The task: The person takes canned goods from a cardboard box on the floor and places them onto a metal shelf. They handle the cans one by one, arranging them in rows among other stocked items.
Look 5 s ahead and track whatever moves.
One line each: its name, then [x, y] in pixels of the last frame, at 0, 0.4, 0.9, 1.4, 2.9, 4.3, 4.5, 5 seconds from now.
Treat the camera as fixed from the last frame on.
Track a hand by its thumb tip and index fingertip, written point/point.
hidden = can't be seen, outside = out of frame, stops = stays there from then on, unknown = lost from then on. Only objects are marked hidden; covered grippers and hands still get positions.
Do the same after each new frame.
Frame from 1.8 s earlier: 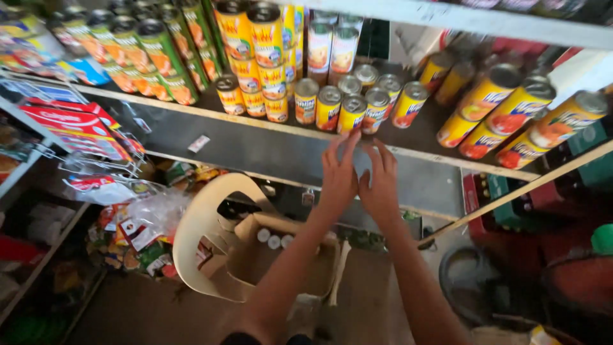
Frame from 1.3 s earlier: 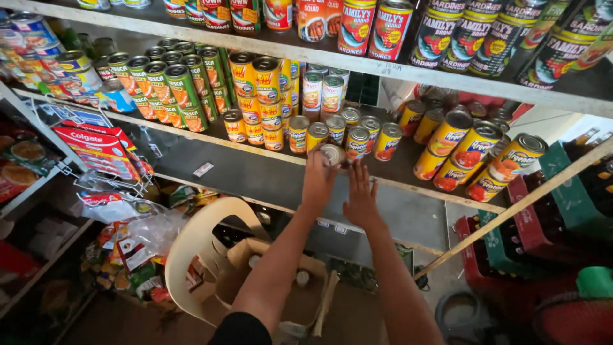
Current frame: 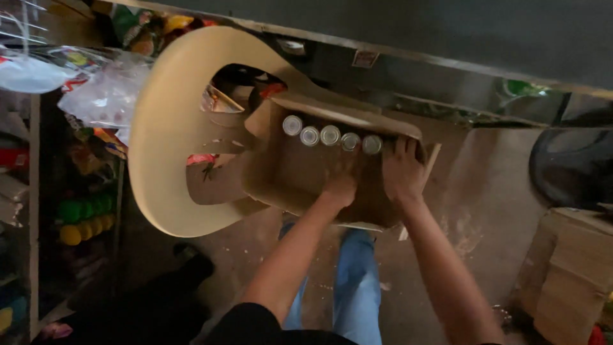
small yellow can: hidden [393, 147] [394, 190] stops
small yellow can: hidden hidden hidden hidden [320, 207] [277, 178] stops
left hand: [349, 186]/[362, 164] [344, 180]/[358, 159] [371, 188]/[363, 147] unknown
right hand: [390, 155]/[393, 141] [387, 170]/[388, 159] [374, 195]/[389, 165] unknown

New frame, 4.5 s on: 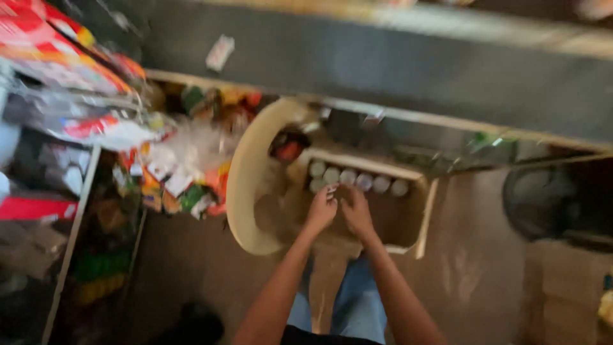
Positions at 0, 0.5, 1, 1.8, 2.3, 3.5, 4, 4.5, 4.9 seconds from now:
small orange-yellow can: outside outside outside [431, 208] [359, 210] hidden hidden hidden hidden
left hand: [336, 198]/[337, 185] [533, 129]/[581, 79] [518, 116]/[559, 44] [396, 180]/[403, 179] [339, 220]/[337, 216] [369, 214]/[363, 178] [595, 135]/outside outside outside
right hand: [343, 199]/[344, 183] [557, 134]/[606, 78] outside [441, 196]/[433, 189] [360, 202]/[361, 201] [370, 195]/[378, 182] [601, 127]/outside outside outside

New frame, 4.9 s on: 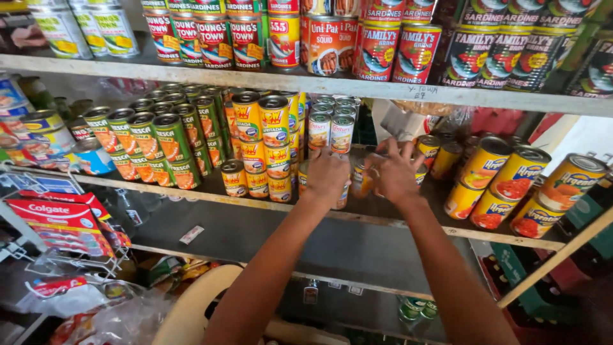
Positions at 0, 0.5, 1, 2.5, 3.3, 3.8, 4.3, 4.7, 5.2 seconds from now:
small yellow can: [383, 177] [413, 180] [412, 186] outside outside stops
small yellow can: [361, 178] [361, 178] [385, 188] hidden hidden [370, 173] [370, 180] [351, 235] outside
small orange-yellow can: [338, 191] [359, 195] [350, 175] stops
left hand: [344, 175]/[340, 165] [379, 179]/[373, 149] [389, 189]/[398, 162] outside [280, 343]/[283, 322] [357, 242]/[358, 217] [364, 218]/[362, 208] [325, 232]/[342, 238] outside
right hand: [369, 176]/[368, 170] [399, 165]/[401, 146] [400, 191]/[420, 162] outside [292, 335]/[294, 330] [365, 219]/[366, 203] [371, 193]/[382, 186] [348, 242]/[363, 225] outside

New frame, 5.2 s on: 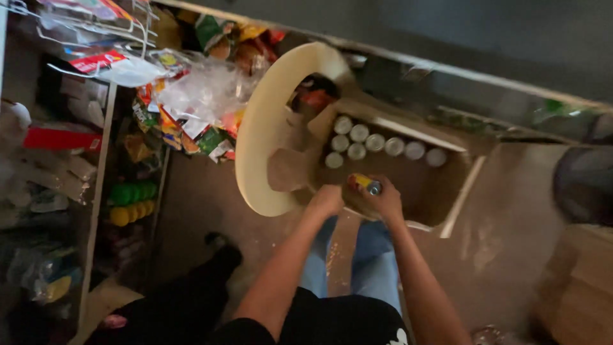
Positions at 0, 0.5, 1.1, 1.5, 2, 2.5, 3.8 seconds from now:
small yellow can: [365, 184] [339, 175] [328, 174] [307, 192] stops
small orange-yellow can: outside outside outside outside outside outside [352, 158]
left hand: [341, 192]/[340, 191] [339, 197]/[337, 193] [334, 193]/[332, 180] [357, 174]/[356, 151] [572, 73]/outside [488, 34]/[497, 22] [344, 177]/[342, 156]
right hand: [360, 186]/[371, 174] [336, 173]/[334, 168] [339, 182]/[338, 176] [369, 170]/[369, 156] outside outside [350, 163]/[354, 158]

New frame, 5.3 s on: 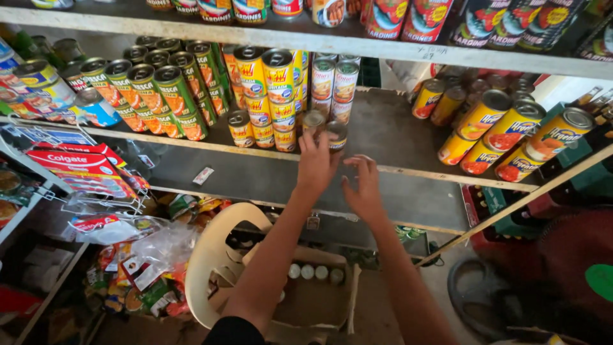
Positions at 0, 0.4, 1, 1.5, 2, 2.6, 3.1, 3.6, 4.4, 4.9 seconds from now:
small orange-yellow can: [335, 136] [336, 146] [314, 255] [300, 299] [291, 300] hidden hidden hidden [271, 295] hidden
small orange-yellow can: [313, 125] [313, 125] [313, 125] [313, 125] [313, 125] [313, 125] [313, 125] [307, 131] [310, 269] [311, 278]
left hand: [340, 152]/[332, 134] [342, 156]/[331, 151] [317, 256]/[315, 243] [283, 311]/[285, 302] [289, 318]/[287, 300] [288, 297]/[287, 281] [306, 184]/[305, 153] [303, 184]/[302, 154] [277, 280]/[280, 276] [278, 286]/[286, 266]
right hand: [344, 180]/[348, 161] [343, 181]/[358, 153] [313, 263]/[319, 241] [298, 302]/[309, 290] [299, 305]/[302, 302] [298, 298]/[302, 286] [317, 186]/[313, 168] [298, 147]/[309, 132] [305, 273]/[316, 256] [308, 279]/[320, 273]

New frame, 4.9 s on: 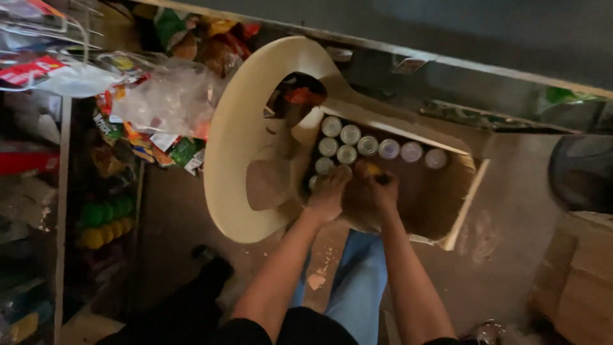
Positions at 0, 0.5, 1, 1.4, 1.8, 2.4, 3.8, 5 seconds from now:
small orange-yellow can: [372, 172] [351, 186] stops
left hand: [338, 196]/[349, 170] [340, 197]/[347, 169] [368, 200]/[370, 165] [560, 253]/outside unknown
right hand: [370, 176]/[387, 170] [362, 176]/[384, 171] [374, 199]/[390, 177] [588, 249]/outside unknown

